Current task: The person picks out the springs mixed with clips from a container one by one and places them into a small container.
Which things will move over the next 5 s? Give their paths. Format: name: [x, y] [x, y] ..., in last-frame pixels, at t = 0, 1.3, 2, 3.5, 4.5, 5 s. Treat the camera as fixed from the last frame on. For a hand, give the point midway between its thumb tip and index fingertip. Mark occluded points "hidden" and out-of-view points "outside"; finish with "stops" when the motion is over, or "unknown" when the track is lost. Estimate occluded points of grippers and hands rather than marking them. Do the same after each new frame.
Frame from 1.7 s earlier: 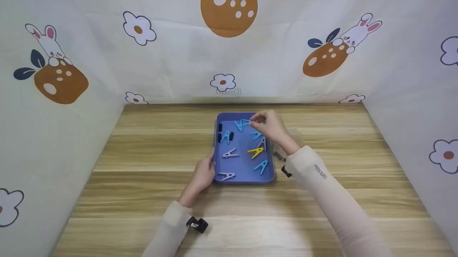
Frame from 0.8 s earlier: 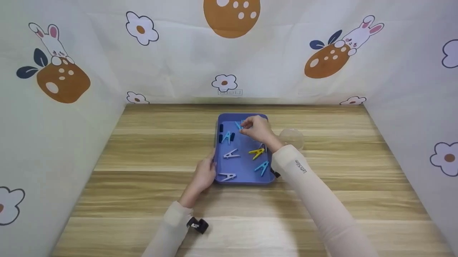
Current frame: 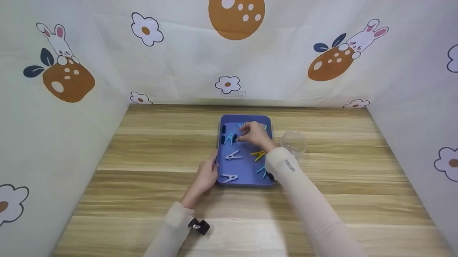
small black spring: [235, 138] [235, 138] [236, 136] [240, 134] [241, 138] [247, 138]

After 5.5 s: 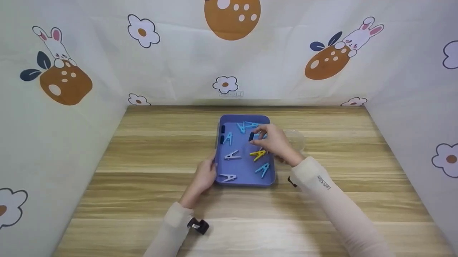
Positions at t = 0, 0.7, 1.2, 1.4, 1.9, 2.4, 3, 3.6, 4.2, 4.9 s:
small black spring: [251, 136] [263, 134] [270, 133] [274, 132] [281, 132] [286, 136] [292, 136] [294, 141] hidden hidden
right hand: [249, 140] [260, 138] [269, 136] [272, 135] [279, 136] [286, 140] [292, 140] [294, 144] [295, 143] [291, 139]

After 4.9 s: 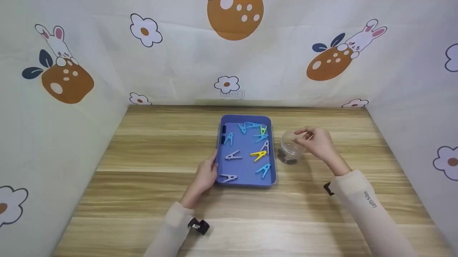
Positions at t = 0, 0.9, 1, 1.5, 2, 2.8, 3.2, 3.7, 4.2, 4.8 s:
right hand: [292, 140] [274, 132] [272, 131] [262, 130] [254, 132] [238, 134] [229, 136] [224, 138] [223, 138] [221, 142]

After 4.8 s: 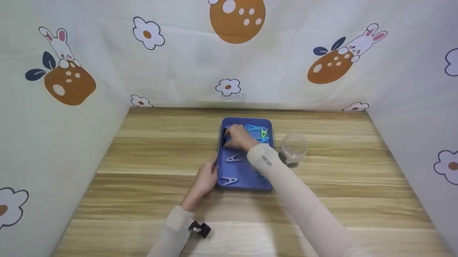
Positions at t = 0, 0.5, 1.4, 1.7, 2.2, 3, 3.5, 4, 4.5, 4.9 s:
small black spring: [224, 141] [225, 140] [226, 138] [227, 137] [229, 138] [230, 137] [235, 138] [241, 139] [245, 139] [252, 137]
right hand: [222, 144] [222, 143] [224, 141] [226, 140] [227, 140] [227, 141] [231, 142] [237, 142] [242, 142] [249, 141]

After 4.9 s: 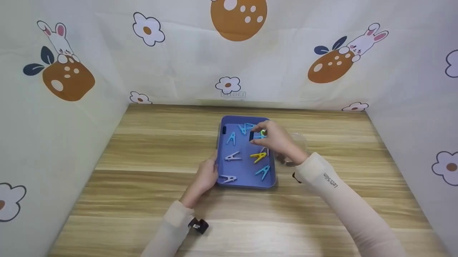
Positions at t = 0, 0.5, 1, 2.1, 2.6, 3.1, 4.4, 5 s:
small black spring: [251, 136] [261, 134] [269, 133] [287, 135] [295, 136] [300, 141] [289, 149] [289, 149]
right hand: [248, 140] [259, 138] [266, 137] [285, 139] [294, 140] [299, 145] [300, 147] [300, 142]

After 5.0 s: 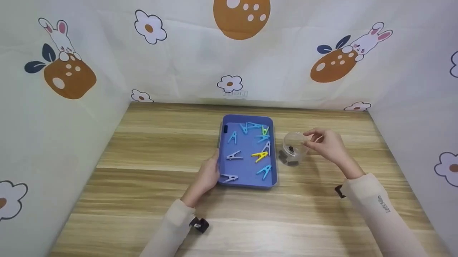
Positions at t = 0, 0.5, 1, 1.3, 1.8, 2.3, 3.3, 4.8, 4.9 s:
right hand: [302, 142] [295, 138] [288, 135] [281, 134] [268, 132] [258, 131] [245, 128] [230, 131] [230, 131]

